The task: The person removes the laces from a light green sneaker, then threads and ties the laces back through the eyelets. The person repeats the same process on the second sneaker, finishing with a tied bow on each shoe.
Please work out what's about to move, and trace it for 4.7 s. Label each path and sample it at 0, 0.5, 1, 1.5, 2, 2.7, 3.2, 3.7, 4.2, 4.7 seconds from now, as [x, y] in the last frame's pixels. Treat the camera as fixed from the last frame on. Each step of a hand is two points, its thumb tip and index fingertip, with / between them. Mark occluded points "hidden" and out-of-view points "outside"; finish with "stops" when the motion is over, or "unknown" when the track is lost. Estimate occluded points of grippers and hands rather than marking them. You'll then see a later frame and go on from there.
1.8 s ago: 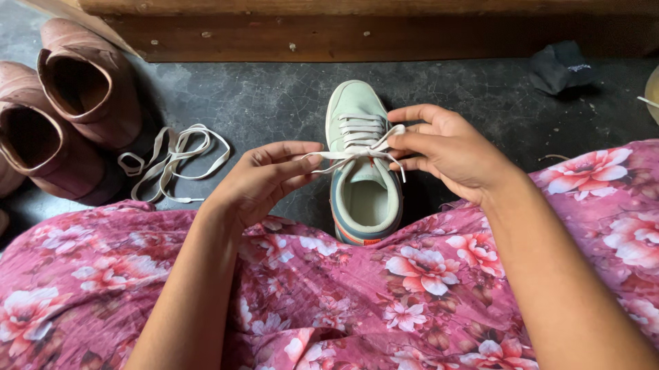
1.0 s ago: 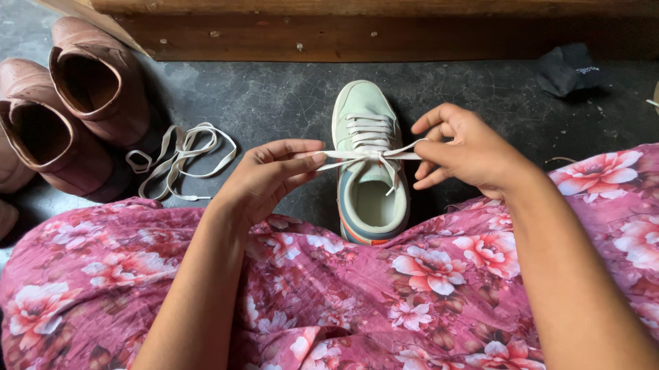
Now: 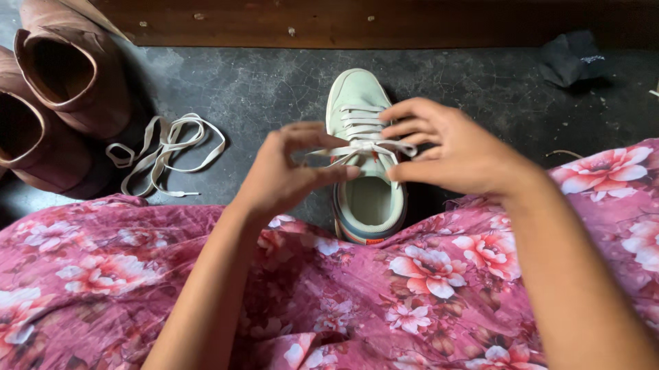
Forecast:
light green sneaker: [364, 156] [364, 156] [372, 150] [376, 70] [355, 94] [382, 92] [368, 97] [367, 100] [382, 80] [381, 94]
left hand: [351, 170]/[340, 151] [276, 128]/[259, 137] [350, 182]/[326, 154] [339, 164]/[289, 104] [327, 160]/[315, 127] [352, 166]/[344, 137] [348, 168]/[348, 150] [352, 173]/[349, 152] [374, 167]/[352, 134] [414, 179]/[370, 141]
right hand: [392, 176]/[383, 127] [424, 144]/[430, 107] [380, 199]/[386, 139] [399, 150]/[421, 125] [379, 163]/[400, 152] [432, 128]/[393, 115] [410, 151]/[383, 128] [388, 161]/[374, 141] [441, 124]/[405, 124] [481, 119]/[391, 113]

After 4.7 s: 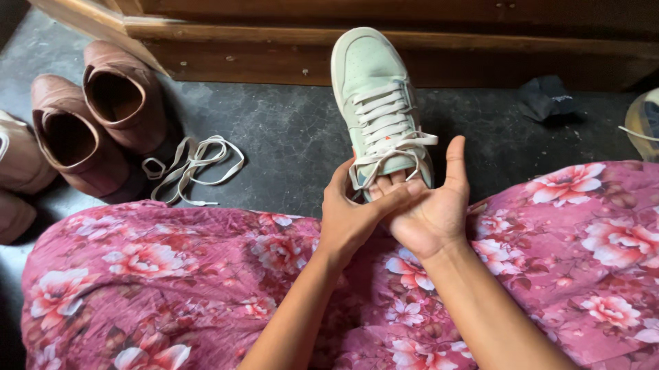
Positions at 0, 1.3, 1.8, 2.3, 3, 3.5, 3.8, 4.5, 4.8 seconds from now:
light green sneaker: [381, 115] [458, 141] [531, 137] [521, 146] stops
light green sneaker: hidden hidden outside outside outside [301, 122] [349, 133] [354, 153] [345, 154]
white shoelace: [194, 169] [194, 169] [194, 169] [194, 169] [194, 169] [194, 169] [194, 169] [215, 155] [237, 166]
left hand: [406, 188]/[369, 155] [412, 176]/[360, 138] [145, 165]/[128, 146] unknown
right hand: [465, 137]/[388, 131] [529, 156]/[479, 133] [621, 112]/[579, 110] [284, 123]/[291, 111] outside [337, 131]/[335, 142] [377, 134]/[373, 155] [382, 133]/[381, 120] [355, 144]/[371, 119]

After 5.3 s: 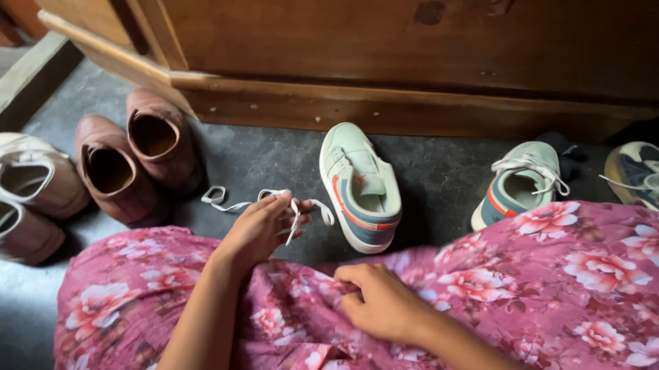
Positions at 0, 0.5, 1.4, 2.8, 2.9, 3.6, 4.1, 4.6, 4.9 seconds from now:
light green sneaker: [359, 187] [359, 187] [359, 187] [359, 187] [359, 187] [379, 201] [367, 210] [366, 210] [377, 207]
white shoelace: [276, 206] [289, 195] [326, 156] [300, 163] [301, 164] [330, 151] [333, 153] [337, 150] [335, 146]
left hand: [284, 190]/[295, 198] [366, 160]/[365, 159] [144, 154]/[157, 147] [356, 193]/[339, 190] [352, 205]/[337, 201] [378, 228]/[365, 183] [357, 196]/[337, 177] [314, 166]/[302, 146] [375, 184]/[370, 173]
right hand: [347, 303]/[343, 297] [381, 199]/[371, 171] [599, 108]/[599, 99] [386, 172]/[386, 164] [384, 180]/[385, 172] [438, 142]/[446, 135] [419, 170]/[420, 156] [416, 192]/[418, 176] [410, 198]/[405, 181]

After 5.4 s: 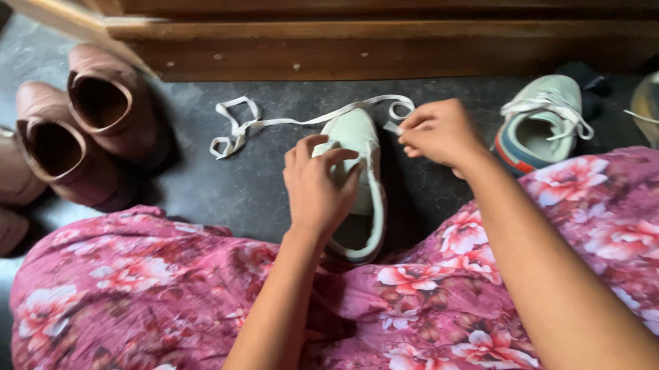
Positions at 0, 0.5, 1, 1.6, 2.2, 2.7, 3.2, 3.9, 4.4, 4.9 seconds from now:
white shoelace: [304, 122] [300, 125] [294, 119] [289, 120] [299, 124] [300, 127] [308, 127] [297, 128] [310, 126] [313, 126]
left hand: [359, 168]/[353, 155] [348, 164]/[350, 150] [357, 155]/[358, 148] [358, 153]/[355, 134] [357, 148]/[357, 146] [361, 160]/[360, 152] [312, 165]/[309, 160] [353, 203]/[333, 185] [352, 193]/[342, 183] [360, 240]/[354, 229]
right hand: [405, 136]/[401, 131] [386, 143]/[384, 138] [377, 139]/[371, 134] [374, 143]/[376, 131] [371, 145]/[369, 143] [369, 151]/[370, 149] [368, 153]/[382, 144] [367, 150]/[374, 150] stops

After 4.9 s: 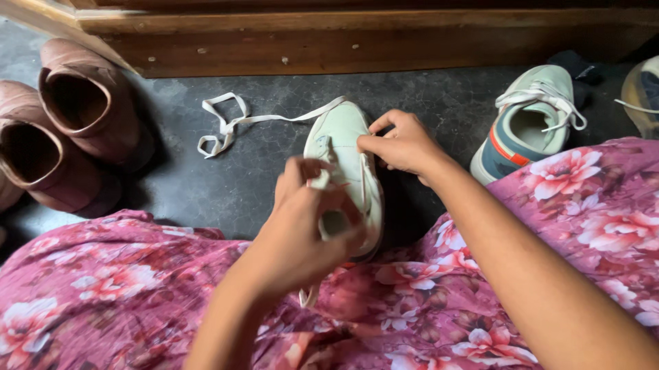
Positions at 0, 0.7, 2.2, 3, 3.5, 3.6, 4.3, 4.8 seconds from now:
light green sneaker: [346, 175] [342, 182] [330, 190] [337, 177] [330, 182] stops
white shoelace: [309, 116] [340, 162] [351, 226] [360, 226] stops
left hand: [359, 235]/[352, 223] [349, 360]/[350, 338] [251, 60]/[272, 45] [334, 148]/[306, 147] [329, 143]/[309, 150] [329, 142]/[307, 147] [313, 136]/[292, 108] [308, 136]/[290, 114]
right hand: [362, 145]/[372, 138] [352, 146]/[369, 119] [312, 108]/[299, 113] [333, 100]/[339, 101] [309, 121]/[312, 115] [309, 123]/[312, 117] [333, 127]/[329, 118] [323, 144]/[322, 139]

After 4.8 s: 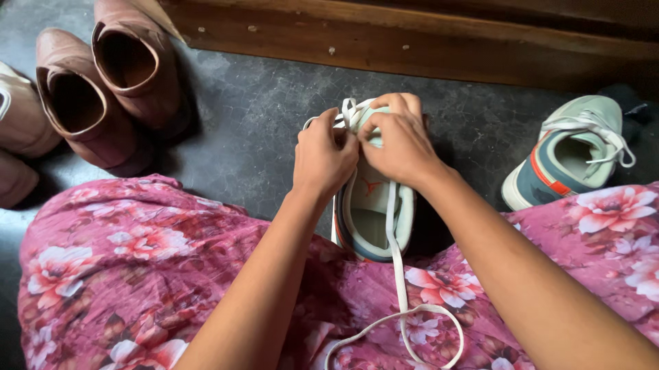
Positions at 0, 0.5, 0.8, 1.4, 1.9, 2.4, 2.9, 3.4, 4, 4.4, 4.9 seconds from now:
light green sneaker: [374, 185] [381, 175] [383, 167] [377, 169] [380, 172] [379, 169] [376, 167] [372, 160] [389, 170] [396, 175] [404, 171]
white shoelace: [392, 231] [406, 224] [417, 181] [409, 215] [406, 211] [404, 209] [408, 226] [414, 228] stops
left hand: [351, 133]/[335, 109] [345, 131]/[333, 110] [341, 127]/[333, 122] [340, 125]/[333, 120] [341, 126]/[332, 114] [342, 125]/[334, 110] [346, 132]/[347, 116] [370, 188]/[362, 153] [368, 194]/[363, 168] [364, 140]/[350, 125] [379, 128]/[378, 137]
right hand: [363, 143]/[363, 138] [417, 147]/[414, 140] [636, 86]/[572, 76] [365, 150]/[363, 139] [396, 178]/[391, 173] [407, 208]/[424, 233] [397, 203]/[393, 194] [387, 172]/[376, 150] [397, 109]/[394, 118] [404, 106]/[396, 118] [418, 95]/[408, 105]

